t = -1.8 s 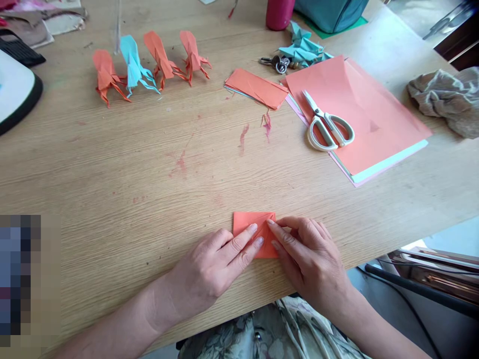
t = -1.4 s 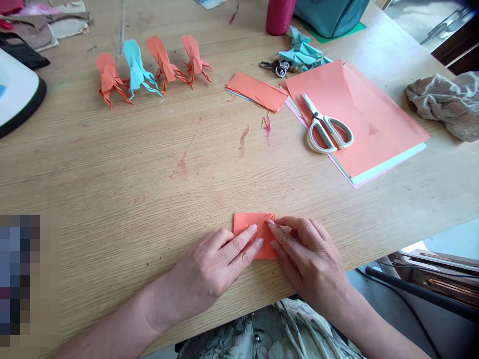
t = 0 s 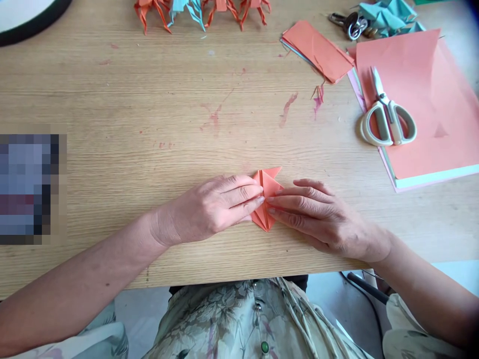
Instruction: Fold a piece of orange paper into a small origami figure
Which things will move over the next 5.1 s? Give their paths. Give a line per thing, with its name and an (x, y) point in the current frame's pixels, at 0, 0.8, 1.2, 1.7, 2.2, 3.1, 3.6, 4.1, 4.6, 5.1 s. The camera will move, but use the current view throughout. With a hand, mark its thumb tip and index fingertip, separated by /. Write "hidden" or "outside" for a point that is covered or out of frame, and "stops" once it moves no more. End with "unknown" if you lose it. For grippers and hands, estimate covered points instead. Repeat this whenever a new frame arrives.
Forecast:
left hand: (249, 214)/(265, 204) (241, 219)/(263, 220) (242, 221)/(263, 221) (242, 222)/(261, 218) (243, 223)/(260, 218) (242, 222)/(262, 208) (244, 231)/(262, 195) (250, 237)/(264, 186) (248, 182)/(255, 145) (253, 169)/(258, 136)
right hand: (294, 224)/(269, 215) (293, 229)/(268, 224) (292, 229)/(266, 224) (292, 228)/(264, 224) (289, 235)/(262, 228) (285, 244)/(259, 229) (283, 244)/(260, 230) (284, 244)/(261, 230) (283, 244)/(261, 231) (284, 244)/(264, 233)

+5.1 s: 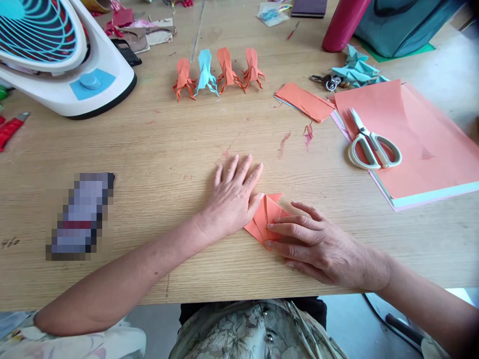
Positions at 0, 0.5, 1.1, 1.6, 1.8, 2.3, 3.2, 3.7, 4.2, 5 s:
folded orange origami paper: (266, 218) (266, 218) (265, 221) (267, 219) (268, 220) (270, 219) (270, 219) (269, 221) (269, 222) (255, 212)
left hand: (258, 193)/(261, 166) (261, 192)/(264, 165) (255, 186)/(252, 156) (260, 198)/(257, 166) (264, 204)/(264, 172) (255, 233)/(276, 216) (254, 269)/(278, 220) (262, 259)/(276, 212) (280, 207)/(268, 202) (276, 192)/(246, 197)
right hand: (290, 262)/(271, 251) (289, 262)/(271, 252) (290, 262)/(273, 252) (289, 262)/(272, 251) (289, 262)/(271, 251) (292, 263)/(269, 249) (290, 264)/(268, 249) (291, 267)/(265, 254) (295, 269)/(271, 259) (263, 209)/(290, 216)

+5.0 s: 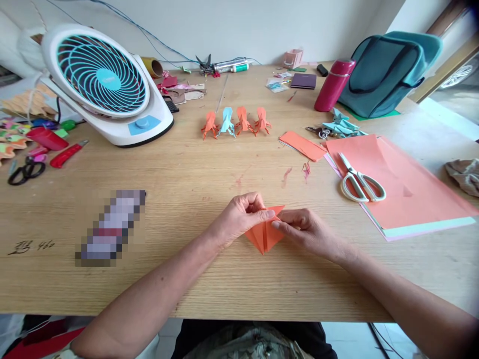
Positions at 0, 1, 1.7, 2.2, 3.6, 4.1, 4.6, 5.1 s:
folded orange origami paper: (264, 229) (274, 233) (265, 214) (262, 226) (271, 216) (273, 219) (271, 226) (272, 227)
left hand: (281, 213)/(257, 217) (282, 211)/(267, 221) (265, 191)/(253, 205) (272, 205)/(258, 213) (275, 220)/(270, 203) (278, 222)/(276, 216) (262, 231)/(266, 209) (254, 238)/(263, 239)
right hand: (271, 227)/(293, 235) (267, 238)/(294, 240) (268, 242)/(276, 244) (283, 232)/(281, 230) (293, 220)/(284, 219) (297, 222)/(290, 226) (288, 239)/(286, 242) (284, 240)/(282, 244)

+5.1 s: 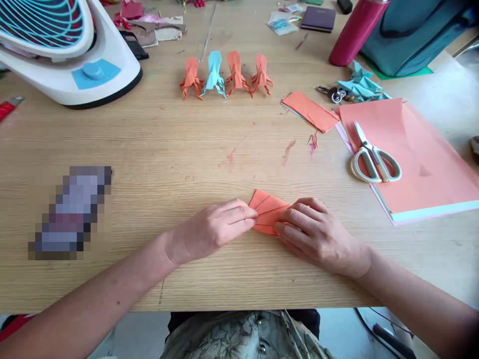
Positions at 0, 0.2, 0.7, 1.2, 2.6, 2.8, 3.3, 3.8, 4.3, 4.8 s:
left hand: (247, 226)/(258, 227) (252, 230)/(255, 232) (253, 221)/(257, 226) (252, 218)/(255, 224) (247, 215)/(251, 222) (247, 216)/(251, 224) (237, 215)/(257, 213) (236, 229)/(257, 223) (232, 231)/(257, 224) (238, 243)/(258, 223)
right hand: (282, 228)/(279, 231) (282, 227)/(281, 232) (279, 220)/(280, 225) (277, 214)/(274, 216) (279, 214)/(276, 220) (279, 215)/(276, 221) (279, 214)/(278, 221) (277, 213)/(276, 220) (278, 213)/(277, 221) (281, 233)/(264, 230)

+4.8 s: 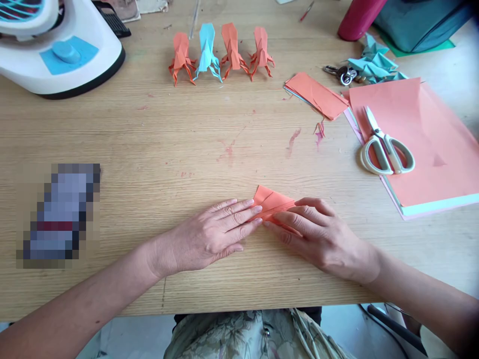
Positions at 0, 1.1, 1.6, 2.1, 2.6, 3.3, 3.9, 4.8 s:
folded orange origami paper: (272, 204) (274, 205) (273, 205) (266, 209) (269, 207) (267, 217) (265, 216) (261, 219)
left hand: (241, 243)/(261, 222) (248, 251)/(267, 224) (251, 263)/(267, 223) (268, 278)/(272, 228) (266, 256)/(282, 229) (261, 236)/(279, 222) (252, 226)/(272, 219) (255, 249)/(264, 231)
right hand: (287, 233)/(269, 230) (307, 241)/(287, 225) (288, 244)/(284, 214) (294, 255)/(288, 225) (291, 247)/(279, 220) (292, 239)/(281, 214) (285, 246)/(274, 215) (286, 251)/(270, 244)

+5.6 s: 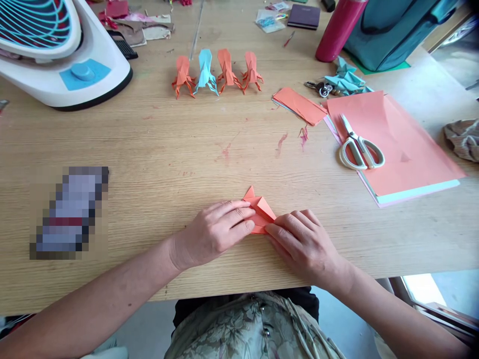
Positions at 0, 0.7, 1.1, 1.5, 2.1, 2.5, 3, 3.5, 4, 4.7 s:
left hand: (247, 226)/(253, 227) (248, 220)/(251, 221) (250, 220)/(250, 226) (238, 220)/(251, 218) (235, 235)/(258, 230) (248, 247)/(257, 235) (250, 257)/(260, 232) (248, 257)/(268, 227) stops
right hand: (274, 234)/(268, 233) (274, 227)/(270, 229) (276, 229)/(264, 226) (277, 229)/(265, 229) (287, 225)/(271, 216) (285, 227)/(263, 216) (297, 253)/(279, 232) (288, 253)/(275, 233) (292, 250)/(282, 229) (283, 251)/(272, 226)

